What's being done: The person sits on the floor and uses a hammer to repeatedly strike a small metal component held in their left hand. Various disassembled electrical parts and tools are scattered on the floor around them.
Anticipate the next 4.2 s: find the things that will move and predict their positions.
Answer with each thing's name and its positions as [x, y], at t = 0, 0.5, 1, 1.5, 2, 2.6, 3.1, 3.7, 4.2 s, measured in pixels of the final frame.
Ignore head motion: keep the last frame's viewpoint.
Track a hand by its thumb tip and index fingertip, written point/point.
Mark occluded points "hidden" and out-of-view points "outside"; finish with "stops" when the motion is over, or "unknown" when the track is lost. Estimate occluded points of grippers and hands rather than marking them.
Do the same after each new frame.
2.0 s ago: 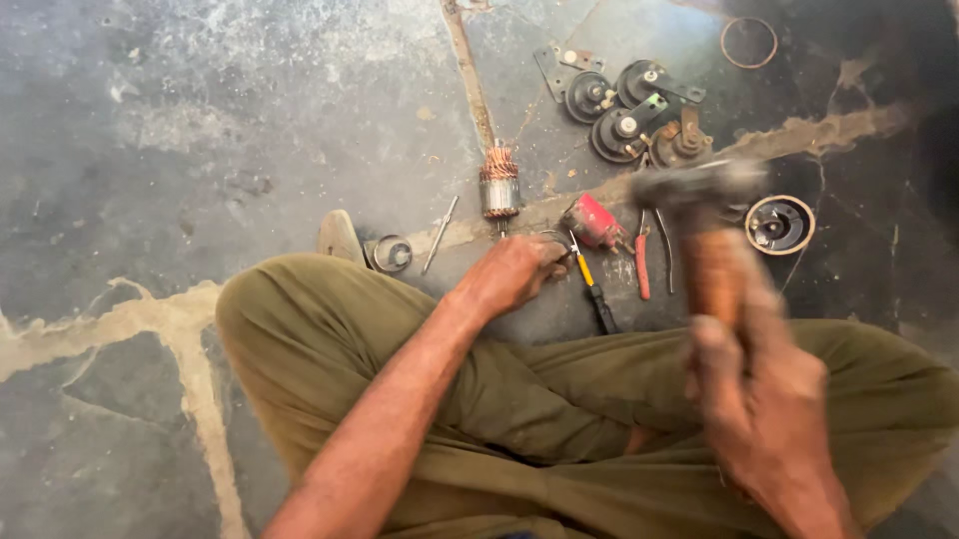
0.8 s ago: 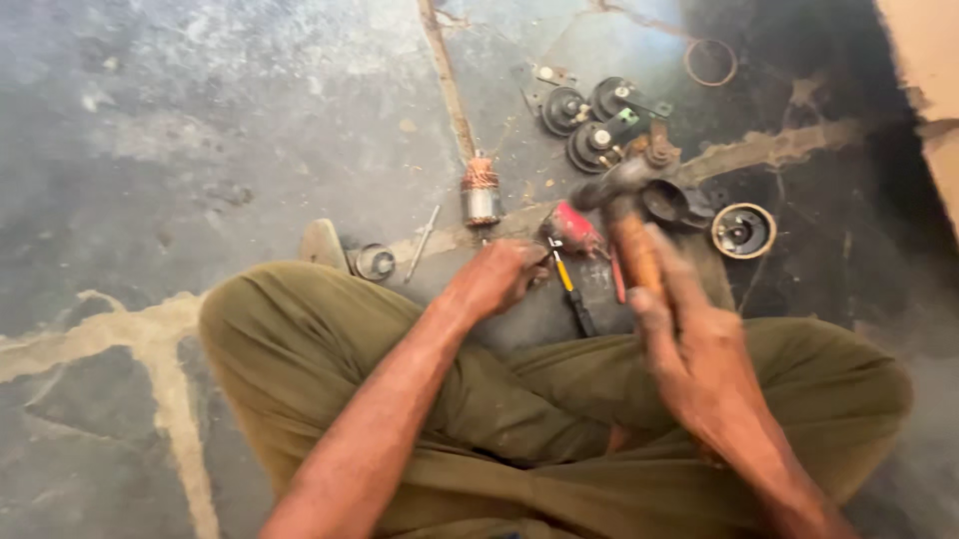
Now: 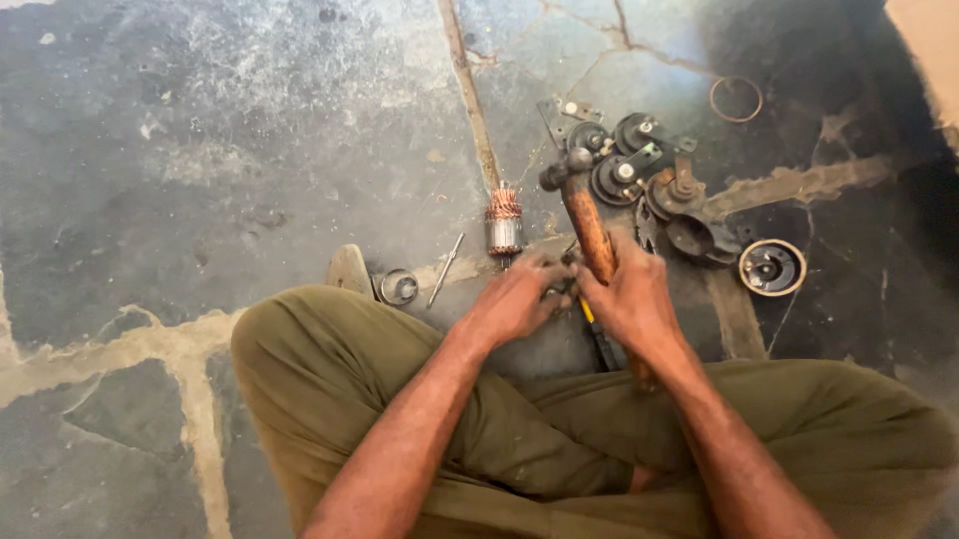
ball-peen hammer with wooden handle: [593, 240] [586, 267] [602, 303] [639, 349] [604, 333] [590, 304] [572, 319] [573, 312] [683, 310]
round metal end cap: [557, 284] [557, 310] [557, 310] [554, 309] [553, 287] stops
thin metal punch rod: hidden hidden hidden hidden hidden [570, 320] hidden hidden [568, 293]
left hand: [563, 301]/[571, 271] [555, 304]/[552, 263] [540, 292]/[548, 287] [548, 286]/[534, 294] [545, 276]/[537, 272] [542, 277]/[546, 268] [574, 279]/[555, 267] [582, 312]/[582, 290] [574, 305]/[569, 287]
right hand: [581, 267]/[600, 247] [586, 287]/[591, 243] [614, 327]/[608, 282] [673, 365]/[645, 334] [627, 356]/[612, 312] [613, 330]/[603, 293] [597, 330]/[581, 302] [595, 328]/[580, 293] [654, 346]/[684, 304]

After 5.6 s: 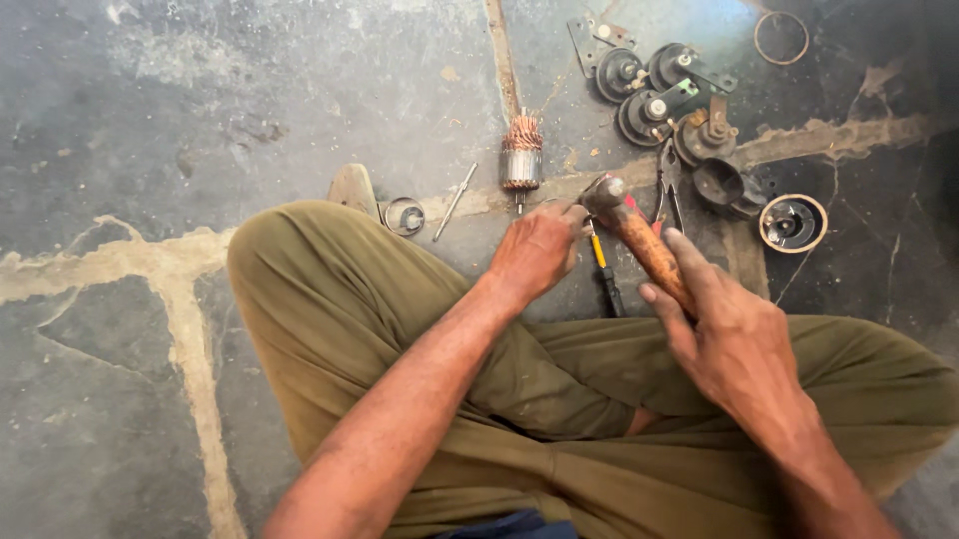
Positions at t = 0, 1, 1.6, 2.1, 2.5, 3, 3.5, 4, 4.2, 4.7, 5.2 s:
ball-peen hammer with wooden handle: [653, 255] [770, 230] [676, 233] [745, 211] [679, 180] [680, 198] [704, 182] [689, 170] [689, 185] stops
thin metal punch rod: [581, 229] [583, 217] [582, 214] [580, 208] [576, 211] hidden hidden hidden [600, 237] [588, 239] [582, 239]
left hand: [579, 232]/[580, 219] [580, 228]/[573, 224] [573, 228]/[561, 226] [574, 225]/[564, 221] [577, 224]/[568, 215] [562, 249]/[571, 232] [539, 247]/[563, 229] [531, 240]/[559, 208] [530, 243]/[565, 210] [538, 236]/[564, 198] [537, 246]/[567, 207]
right hand: [651, 294]/[679, 228] [704, 255]/[767, 184] [650, 271]/[680, 200] [701, 240]/[746, 174] [649, 217]/[682, 188] [645, 223]/[660, 179] [622, 262]/[615, 212] [642, 257]/[641, 241] [641, 259]/[618, 236] [620, 265]/[598, 248] [616, 270]/[594, 254]

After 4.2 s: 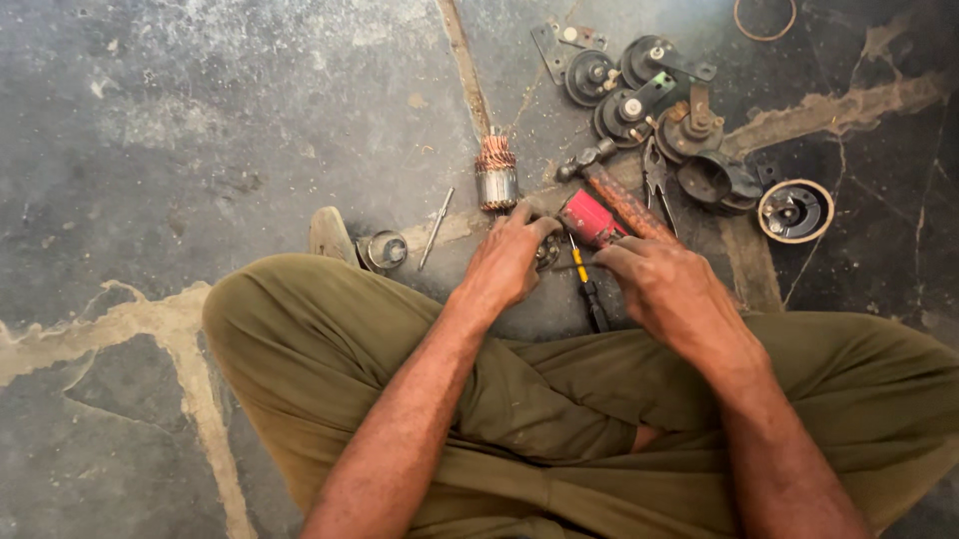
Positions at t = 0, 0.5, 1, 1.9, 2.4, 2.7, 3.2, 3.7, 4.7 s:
ball-peen hammer with wooden handle: [641, 222] [641, 222] [641, 222] [641, 222] [613, 218] [620, 221] [647, 214] [647, 276] [583, 312]
thin metal punch rod: [574, 266] [563, 269] [558, 269] [564, 256] [556, 248] [543, 233] [538, 235] [545, 242] hidden
left hand: [522, 262]/[554, 226] [529, 255]/[551, 215] [529, 265]/[555, 224] [567, 268]/[566, 255] [558, 262]/[557, 248] [551, 252]/[545, 244] [538, 249]/[544, 239] [541, 254]/[547, 248] [535, 250]/[536, 246]
right hand: [629, 277]/[604, 255] [608, 284]/[584, 268] [603, 291]/[579, 275] [592, 237]/[617, 193] [622, 223]/[634, 195] [634, 250]/[636, 200] [648, 224]/[655, 189] [628, 308]/[665, 226] [575, 329]/[584, 254]

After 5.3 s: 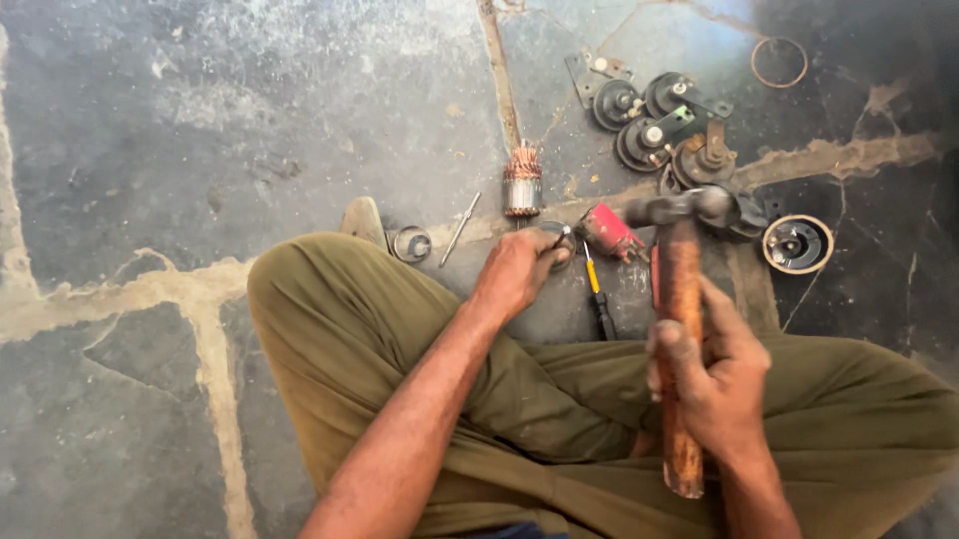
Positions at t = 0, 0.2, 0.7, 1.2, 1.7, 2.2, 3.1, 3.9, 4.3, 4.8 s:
ball-peen hammer with wooden handle: [680, 307] [694, 308] [692, 300] [707, 288] [620, 300] [640, 203] [653, 221] stops
round metal end cap: [553, 243] [553, 243] [553, 243] [553, 243] [553, 243] [553, 243] [558, 254] [558, 255] [554, 262] [558, 264]
thin metal punch rod: [559, 240] [560, 241] [565, 249] [573, 250] [570, 244] [568, 238] [586, 300] [575, 299] [556, 303] [614, 274]
left hand: [564, 255]/[563, 250] [566, 254]/[566, 245] [569, 260]/[564, 254] [571, 261]/[568, 252] [568, 262]/[565, 257] [568, 258]/[565, 241] [540, 258]/[546, 251] [548, 267]/[540, 224] [550, 276]/[534, 234] [539, 270]/[555, 231]
right hand: [667, 327]/[677, 276] [682, 328]/[690, 281] [672, 345]/[725, 265] [684, 314]/[744, 243] [612, 333]/[627, 268] [636, 221]/[646, 163] [636, 339]/[637, 338] [578, 328]/[585, 314] [571, 340]/[567, 326] [637, 286]/[633, 265]

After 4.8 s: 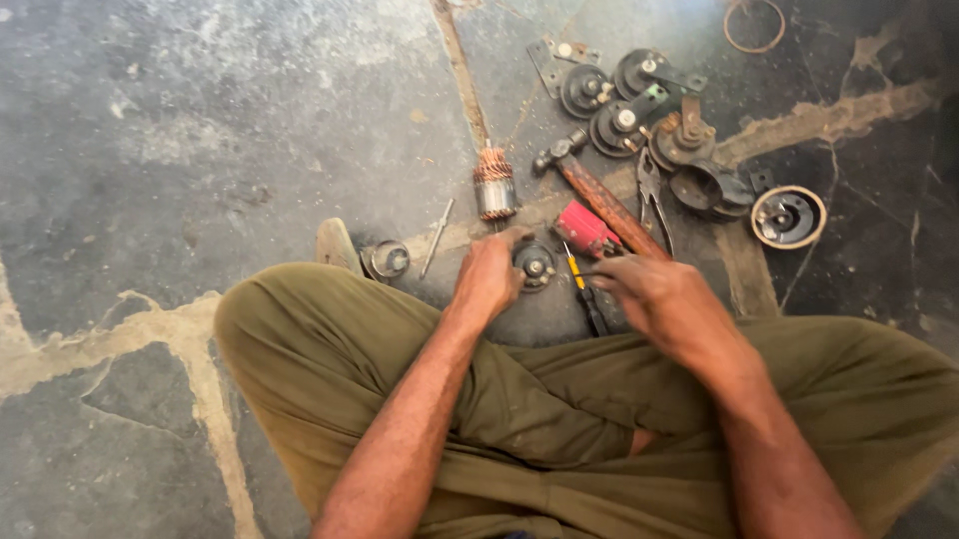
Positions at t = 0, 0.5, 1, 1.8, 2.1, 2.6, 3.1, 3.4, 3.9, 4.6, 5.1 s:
ball-peen hammer with wooden handle: [617, 219] [617, 219] [617, 219] [617, 219] [617, 219] [610, 211] [609, 207] [610, 206] [609, 209] [619, 336] [618, 322]
thin metal punch rod: [581, 275] [565, 275] [566, 278] [566, 242] [533, 228] [553, 255] [556, 248] [557, 261] [555, 264] hidden hidden
left hand: [515, 271]/[529, 230] [510, 266]/[531, 229] [523, 264]/[536, 233] [562, 266]/[560, 252] [548, 248]/[542, 235] [554, 274]/[545, 263] [559, 264]/[546, 257] [554, 272]/[547, 262] [553, 276]/[545, 264] [552, 271]/[554, 259] [553, 271]/[546, 261]
right hand: [606, 285]/[600, 264] [594, 290]/[582, 274] [583, 284]/[578, 268] [588, 267]/[593, 225] [605, 251]/[628, 226] [608, 261]/[623, 219] [626, 253]/[628, 205] [625, 257]/[631, 205] [633, 252]/[632, 209] [636, 399]/[666, 318] [635, 380]/[656, 303]

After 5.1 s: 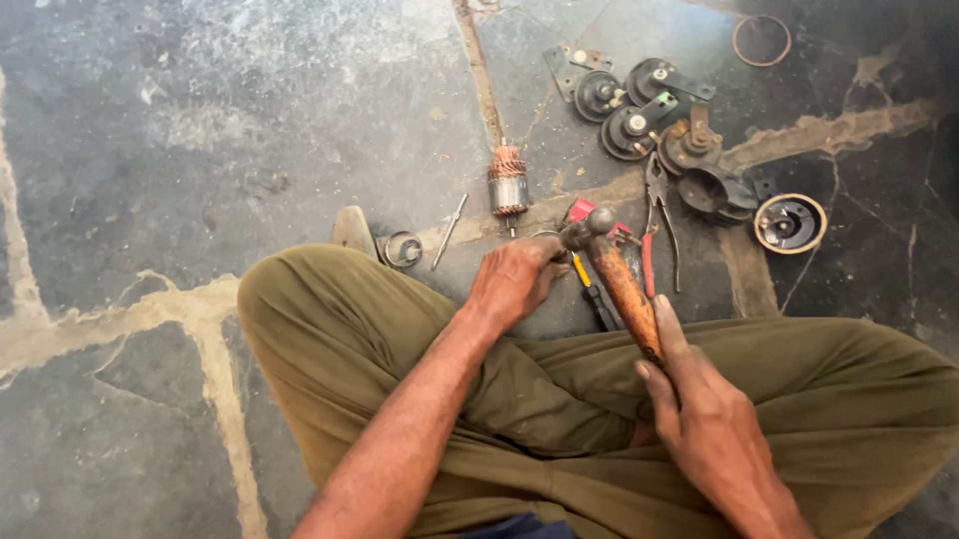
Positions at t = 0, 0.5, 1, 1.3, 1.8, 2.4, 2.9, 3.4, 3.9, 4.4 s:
ball-peen hammer with wooden handle: [632, 304] [626, 301] [623, 295] [640, 286] [695, 257] [695, 259] [610, 302] [606, 301] [723, 237] [718, 230]
thin metal punch rod: hidden hidden [565, 248] [560, 246] [536, 236] [554, 252] [562, 248] [560, 247] [543, 225] [528, 232]
left hand: [563, 266]/[556, 256] [560, 264]/[555, 251] [562, 262]/[554, 249] [560, 266]/[550, 253] [556, 254]/[550, 247] [555, 263]/[550, 255] [557, 263]/[557, 251] [554, 261]/[550, 250] [550, 242]/[538, 238] [540, 243]/[539, 233]
right hand: [644, 370]/[666, 294] [647, 370]/[663, 292] [641, 370]/[661, 292] [647, 356]/[679, 276] [693, 315]/[715, 261] [689, 303]/[704, 261] [629, 369]/[653, 300] [636, 376]/[654, 302] [710, 313]/[755, 250] [716, 263]/[693, 252]

